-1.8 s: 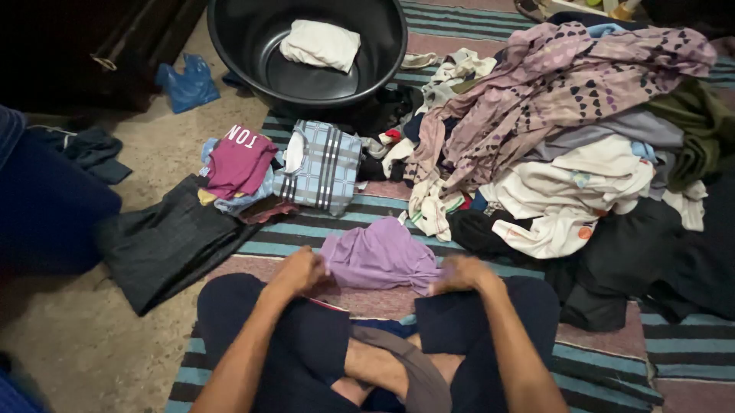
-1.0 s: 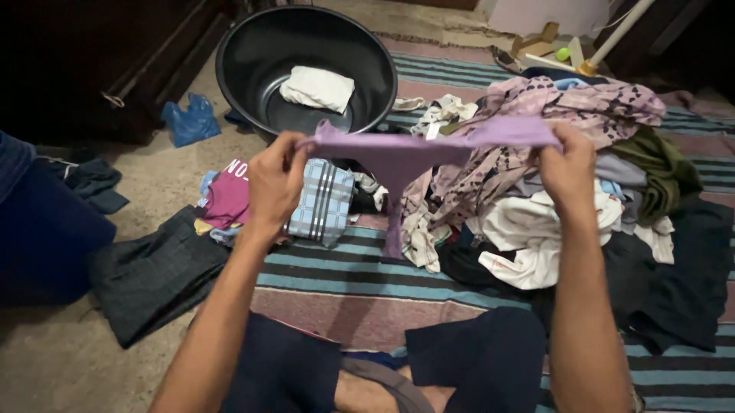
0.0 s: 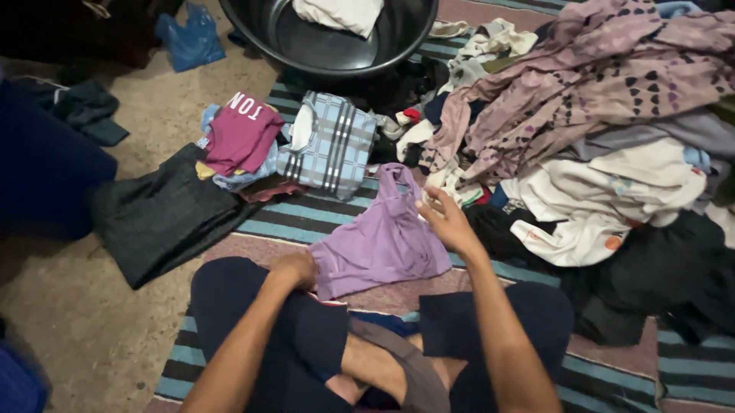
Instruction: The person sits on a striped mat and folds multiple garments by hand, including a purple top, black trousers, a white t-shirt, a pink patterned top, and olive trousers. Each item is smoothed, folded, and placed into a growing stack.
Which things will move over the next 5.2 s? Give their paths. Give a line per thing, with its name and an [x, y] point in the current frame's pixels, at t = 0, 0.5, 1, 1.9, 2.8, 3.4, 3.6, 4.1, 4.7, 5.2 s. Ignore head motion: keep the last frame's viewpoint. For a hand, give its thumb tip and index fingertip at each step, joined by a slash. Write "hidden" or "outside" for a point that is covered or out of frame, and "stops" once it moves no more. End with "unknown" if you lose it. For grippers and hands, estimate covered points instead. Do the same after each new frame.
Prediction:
purple top: [384, 243] [382, 245] [384, 245] [388, 243] [420, 241] [363, 163] [337, 131] [341, 117] [336, 117] [336, 123]
left hand: [310, 289]/[311, 275] [327, 253]/[310, 240] [316, 259]/[309, 251] [321, 240]/[309, 237] [411, 222]/[385, 195] [328, 168]/[317, 169] [321, 154]/[292, 150] [349, 160]/[333, 120] [351, 144]/[327, 108] [348, 145]/[329, 114]
right hand: [422, 206]/[427, 192] [405, 195]/[420, 181] [424, 167]/[422, 160] [361, 298]/[353, 281] [426, 249]/[447, 254] [394, 153]/[390, 138] [366, 111]/[367, 82] [337, 140]/[332, 109] [333, 130]/[328, 105] [357, 166]/[359, 145]

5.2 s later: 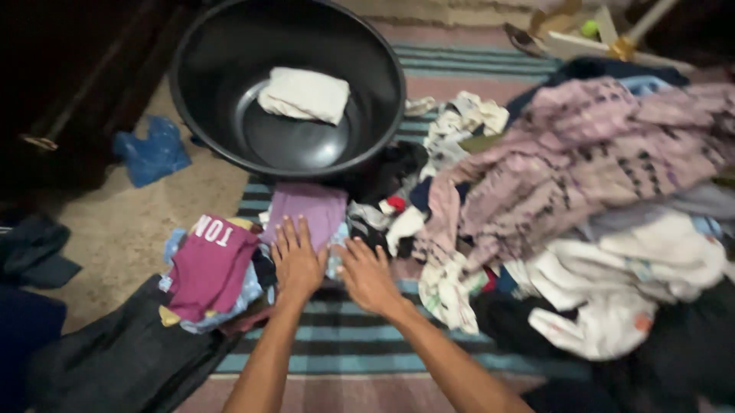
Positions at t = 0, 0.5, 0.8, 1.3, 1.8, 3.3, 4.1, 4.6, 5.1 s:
heap of mixed clothes: [597, 195] [620, 200] [635, 193] [620, 158] [616, 130] [686, 146] stops
white t-shirt with colourful print: [451, 290] [465, 302] hidden hidden hidden [562, 305] [495, 333] [487, 197] [489, 178]
black trousers: [512, 322] [512, 322] [571, 320] [578, 242] [583, 211] [451, 385] [438, 402] [462, 380] [463, 374]
dark olive-grey trousers: [683, 350] [683, 350] outside [727, 255] [729, 224] outside stops
left hand: [326, 249]/[301, 219] [465, 309]/[441, 293] [536, 264]/[487, 251] [561, 195]/[530, 206] [562, 166]/[545, 172] [391, 412]/[400, 373] outside/[381, 390] outside/[381, 380] outside/[373, 386]
right hand: [339, 272]/[338, 248] [585, 330]/[620, 351] [615, 308]/[654, 321] [605, 230]/[626, 224] [619, 203]/[650, 198] outside [478, 367]/[470, 354] [505, 210]/[518, 183] [512, 304]/[567, 303]

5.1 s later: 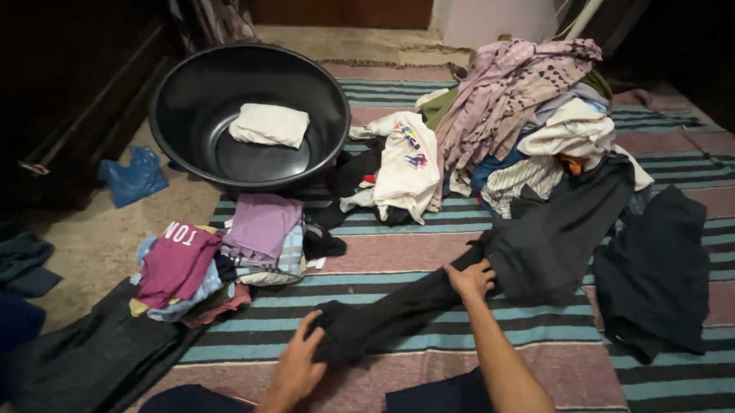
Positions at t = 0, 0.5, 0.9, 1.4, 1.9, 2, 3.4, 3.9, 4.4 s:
black trousers: [396, 312] [367, 308] [356, 310] [340, 305] [356, 304] [370, 303] [369, 307] [370, 308] [421, 303]
left hand: [322, 361]/[323, 330] [239, 362]/[226, 330] [226, 347]/[204, 326] [162, 366]/[141, 336] [165, 371]/[169, 328] [186, 374]/[186, 324] [228, 352]/[169, 349] [219, 321]/[198, 306] [340, 305]/[326, 261]
right hand: [444, 267]/[489, 261] [485, 263]/[511, 288] [473, 267]/[470, 267] [511, 242]/[492, 227] [529, 228]/[519, 215] [536, 260]/[520, 254] [499, 278]/[524, 291] [498, 288]/[505, 290] [501, 292]/[505, 291]

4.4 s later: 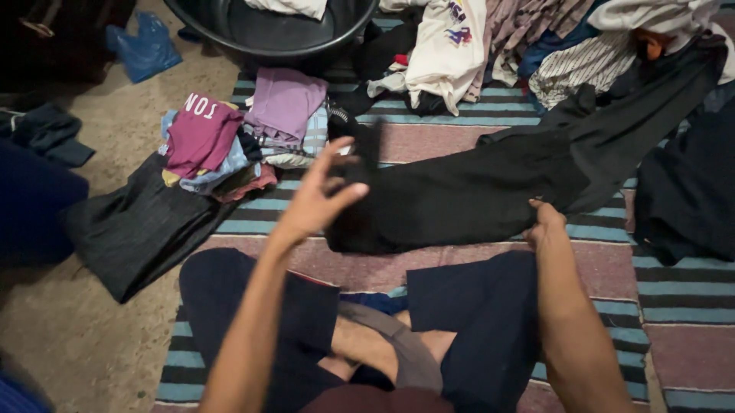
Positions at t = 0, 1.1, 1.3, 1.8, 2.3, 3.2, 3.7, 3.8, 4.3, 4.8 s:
black trousers: [442, 200] [387, 207] [385, 212] [388, 207] [170, 198] [149, 238] [143, 239] stops
dark olive-grey trousers: [632, 126] [632, 126] [632, 126] [632, 126] [632, 126] [632, 126] [632, 126] [632, 126] [601, 119] [696, 102]
left hand: [358, 192]/[345, 145] [318, 215]/[330, 219] [316, 210]/[333, 218] [337, 217]/[325, 197] [47, 249]/[24, 227] [177, 218]/[156, 194] [258, 206]/[226, 203] [295, 207]/[269, 202] [407, 218]/[400, 213] [440, 177]/[469, 202]
right hand: [528, 200]/[532, 199] [388, 230]/[391, 199] [369, 252]/[365, 233] [420, 209]/[418, 211] [199, 186]/[198, 173] [298, 206]/[299, 208] [474, 183]/[471, 184] [506, 175]/[507, 173] [538, 203]/[529, 192] [532, 170]/[532, 154]

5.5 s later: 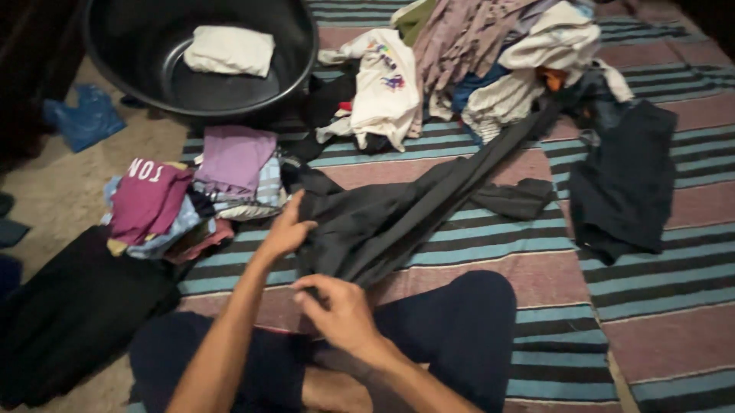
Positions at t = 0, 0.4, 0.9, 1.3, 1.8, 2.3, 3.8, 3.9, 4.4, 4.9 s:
dark olive-grey trousers: [408, 212] [375, 229] [374, 226] [387, 233] [405, 232] [403, 226] [401, 212] stops
left hand: [311, 225]/[298, 191] [280, 261]/[248, 236] [281, 271]/[273, 268] [254, 271]/[243, 258] [261, 267]/[244, 245] [308, 194]/[317, 165] [364, 199]/[358, 172] [365, 200]/[358, 172] [364, 201]/[357, 173] [359, 198]/[354, 172]
right hand: [298, 299]/[296, 285] [383, 234]/[380, 229] [462, 171]/[458, 173] [552, 184]/[535, 179] [602, 257]/[614, 251] [537, 174]/[548, 163] [528, 155]/[565, 164] [536, 149]/[542, 152] [580, 165]/[564, 159] [573, 183]/[574, 186]

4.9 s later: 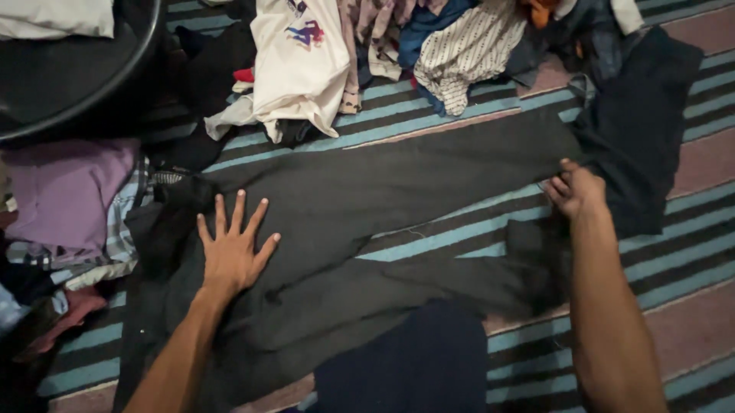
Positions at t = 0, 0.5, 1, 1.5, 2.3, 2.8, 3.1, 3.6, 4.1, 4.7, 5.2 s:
dark olive-grey trousers: [345, 241] [340, 247] [349, 263] [352, 265] [355, 245] [348, 205] [352, 201] [342, 209] [331, 242] [283, 309] [276, 275]
left hand: [276, 238]/[263, 200] [257, 367]/[235, 312] [213, 412]/[220, 390] outside/[175, 396] [92, 360]/[85, 338] [122, 223]/[75, 217] [153, 270]/[90, 289] [149, 287]/[154, 286] [150, 299]/[151, 281] outside/[19, 375] [11, 402]/[29, 371]
right hand: [566, 163]/[566, 164] [546, 259]/[568, 239] [601, 246]/[639, 241] [713, 262]/[691, 254] [698, 190]/[680, 183] [584, 113]/[580, 107] [529, 162]/[543, 147] [447, 201]/[470, 180] [290, 288]/[292, 244] [217, 337]/[225, 298] [476, 185]/[517, 197]

